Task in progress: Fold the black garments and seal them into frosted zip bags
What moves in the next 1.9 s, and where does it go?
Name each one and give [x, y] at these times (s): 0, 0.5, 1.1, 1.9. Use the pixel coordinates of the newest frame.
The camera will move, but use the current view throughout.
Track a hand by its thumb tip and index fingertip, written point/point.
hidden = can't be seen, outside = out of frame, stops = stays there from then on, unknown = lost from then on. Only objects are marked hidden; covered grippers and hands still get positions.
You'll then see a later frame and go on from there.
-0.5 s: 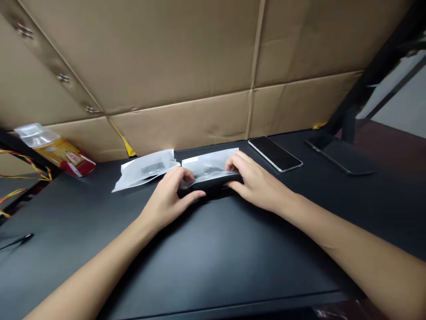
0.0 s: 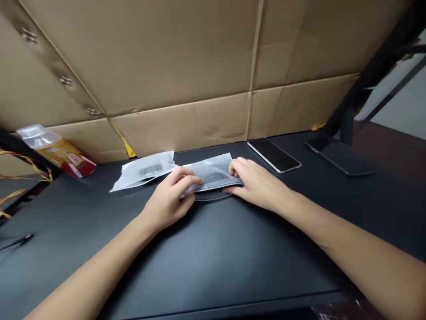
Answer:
frosted zip bag with black garment: [210, 176] [214, 174] [206, 179] [202, 171]
left hand: [187, 188]/[200, 185] [198, 201]/[208, 183] [192, 198]/[203, 196] [168, 180]/[162, 186]
right hand: [227, 187]/[231, 178] [241, 174]/[235, 167] [209, 198]/[208, 198] [234, 159]/[231, 163]

